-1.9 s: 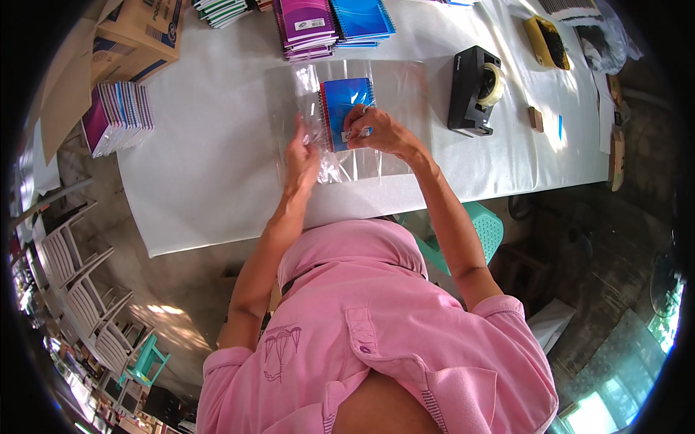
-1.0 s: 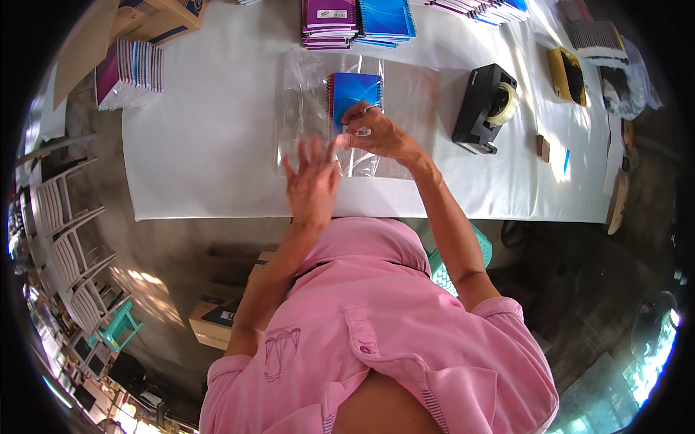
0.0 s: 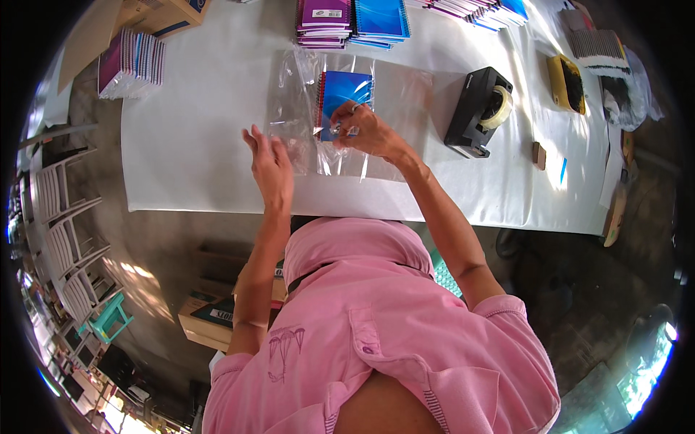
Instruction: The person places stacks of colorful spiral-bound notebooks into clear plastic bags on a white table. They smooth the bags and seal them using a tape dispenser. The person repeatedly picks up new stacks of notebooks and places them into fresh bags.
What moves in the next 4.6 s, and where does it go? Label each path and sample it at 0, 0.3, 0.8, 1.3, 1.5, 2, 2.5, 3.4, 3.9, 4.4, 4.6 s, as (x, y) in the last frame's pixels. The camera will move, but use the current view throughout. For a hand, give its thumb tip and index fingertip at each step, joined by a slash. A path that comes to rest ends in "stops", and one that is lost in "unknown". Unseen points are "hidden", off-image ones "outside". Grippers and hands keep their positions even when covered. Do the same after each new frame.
clear plastic wrapper: (304, 111) (308, 110) (304, 114) (308, 115) (307, 114) (314, 111) (321, 112) (312, 125) (323, 117) (342, 111) (342, 112)
left hand: (285, 138)/(264, 129) (330, 160)/(313, 130) (302, 153)/(305, 152) (323, 155)/(314, 136) (330, 158)/(313, 138) (309, 120)/(291, 110) (315, 119)/(306, 105) (294, 166)/(292, 160) (322, 163)/(314, 131) (310, 102)/(360, 81) (319, 105)/(351, 99)
right hand: (336, 145)/(342, 143) (328, 142)/(340, 140) (323, 139)/(336, 137) (322, 149)/(333, 142) (325, 147)/(336, 140) (327, 149)/(335, 144) (322, 144)/(333, 139) (324, 153)/(336, 144) (330, 142)/(337, 141) stops

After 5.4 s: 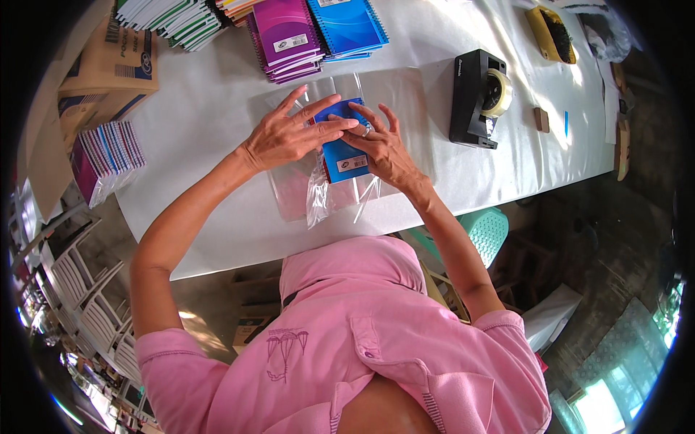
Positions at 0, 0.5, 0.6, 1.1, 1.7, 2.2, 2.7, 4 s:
stack of spiral notebooks with blue top cover: (343, 140) (346, 140) (347, 140) (345, 141) (343, 134) (341, 135) (344, 137) (342, 155)
left hand: (322, 141)/(342, 135) (327, 137)/(350, 129) (326, 137)/(353, 128) (330, 122)/(366, 89) (327, 119)/(383, 80) (329, 118)/(380, 76) (332, 125)/(376, 70) (329, 180)/(305, 135)
right hand: (363, 150)/(340, 135) (373, 160)/(338, 146) (375, 161)/(338, 147) (370, 164)/(336, 149) (419, 195)/(412, 190) (504, 140)/(496, 127) (416, 147)/(424, 140) (360, 174)/(365, 118)

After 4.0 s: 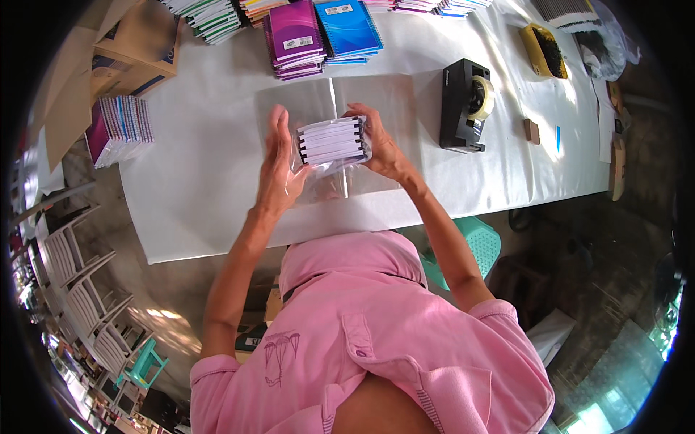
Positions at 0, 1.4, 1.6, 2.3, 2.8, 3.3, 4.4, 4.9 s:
left hand: (318, 165)/(299, 118) (317, 135)/(316, 110) (316, 148)/(328, 125) (310, 166)/(333, 136) (307, 163)/(332, 136) (312, 164)/(335, 138) (308, 161)/(298, 84) (326, 165)/(309, 105)
right hand: (348, 164)/(355, 110) (339, 133)/(344, 123) (337, 137)/(336, 128) (482, 136)/(476, 138) (486, 149)/(475, 143) (383, 149)/(377, 161) (338, 174)/(318, 144) (366, 162)/(386, 118)

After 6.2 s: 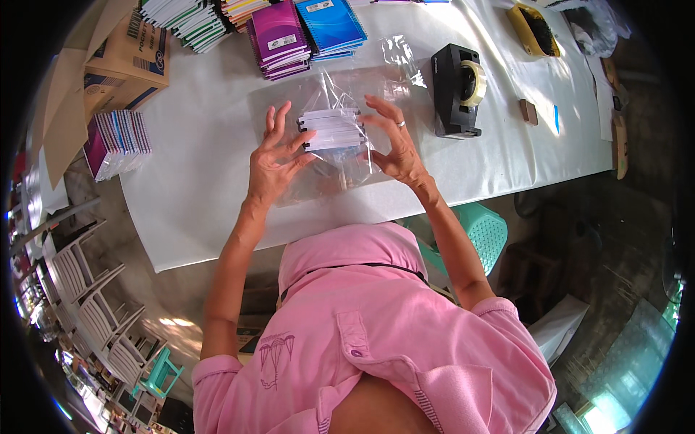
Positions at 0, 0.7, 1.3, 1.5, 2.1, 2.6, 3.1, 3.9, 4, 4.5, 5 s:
left hand: (314, 160)/(315, 133) (324, 147)/(328, 124) (316, 153)/(325, 127) (321, 149)/(327, 128) (320, 122)/(318, 95) (310, 152)/(334, 119) (306, 150)/(342, 120) (305, 148)/(339, 119) (308, 147)/(340, 118) (313, 145)/(337, 116) (332, 146)/(350, 119)
right hand: (361, 158)/(359, 127) (346, 160)/(353, 122) (367, 151)/(378, 119) (346, 157)/(347, 128) (342, 120)/(345, 110) (362, 127)/(349, 117) (481, 120)/(484, 123) (400, 141)/(397, 143) (347, 146)/(343, 153) (339, 145)/(334, 159) (355, 157)/(349, 168)

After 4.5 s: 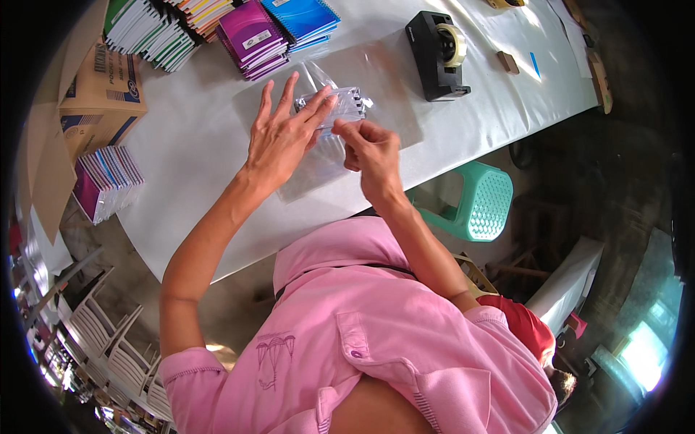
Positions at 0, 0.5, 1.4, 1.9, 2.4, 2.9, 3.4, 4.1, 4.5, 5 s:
stack of spiral notebooks with blue top cover: (330, 111) (336, 122) (80, 205) (87, 207) stops
clear plastic wrapper: (330, 111) (336, 122) (81, 206) (89, 208) stops
magenta spiral notebook: hidden hidden hidden hidden hidden outside outside (259, 89) (260, 103) (278, 101)
blue spiral notebook: (301, 16) (301, 16) (301, 16) (301, 16) (301, 16) (301, 16) (301, 16) (318, 6) (324, 26) (331, 48)
left hand: (312, 131)/(332, 97) (332, 128)/(344, 99) (330, 141)/(324, 134) (330, 154)/(326, 126) (312, 149)/(313, 119) (346, 139)/(350, 106) (332, 12)/(334, 9) (226, 81)/(262, 74) (229, 97)/(265, 88) (242, 97)/(279, 87)
right hand: (342, 123)/(339, 139) (355, 137)/(350, 149) (72, 192)/(76, 163) (238, 100)/(237, 94) (375, 118)/(366, 99) outside outside/(381, 8) outside outside (332, 15)/(315, 10)

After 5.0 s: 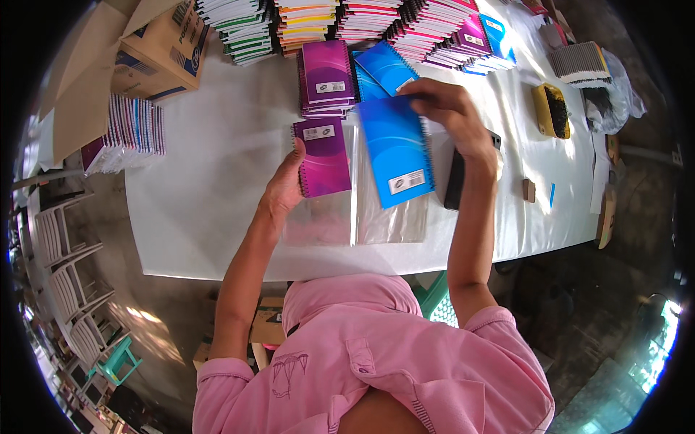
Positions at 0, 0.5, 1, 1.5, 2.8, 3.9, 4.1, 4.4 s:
magenta spiral notebook: (323, 157) (300, 187) hidden hidden hidden hidden hidden hidden
blue spiral notebook: (395, 150) (288, 147) (303, 148) (274, 84) hidden (420, 124) (423, 107) (417, 97)
dark purple spiral notebook: (328, 72) (330, 74) (272, 146) (243, 91) (329, 122) hidden hidden hidden
green spiral notebook: outside outside outside (236, 3) (343, 74) (410, 107) (413, 98) (409, 94)
yellow-orange spiral notebook: outside outside outside outside (310, 73) (360, 40) (370, 33) (367, 32)
red spiral notebook: outside outside outside outside outside (374, 91) (374, 92) (376, 78)
left hand: (294, 139)/(327, 140) (272, 138)/(291, 140) (235, 133)/(269, 127) (207, 88)/(238, 77) (294, 77)/(309, 68) (329, 62)/(374, 68) (350, 69)/(372, 66) (341, 46)/(376, 55)
right hand: (410, 111)/(398, 96) (353, 97)/(340, 85) (268, 67)/(241, 68) (268, 38)/(251, 28) outside (412, 44)/(398, 37) (436, 4)/outside (468, 12)/(462, 2)

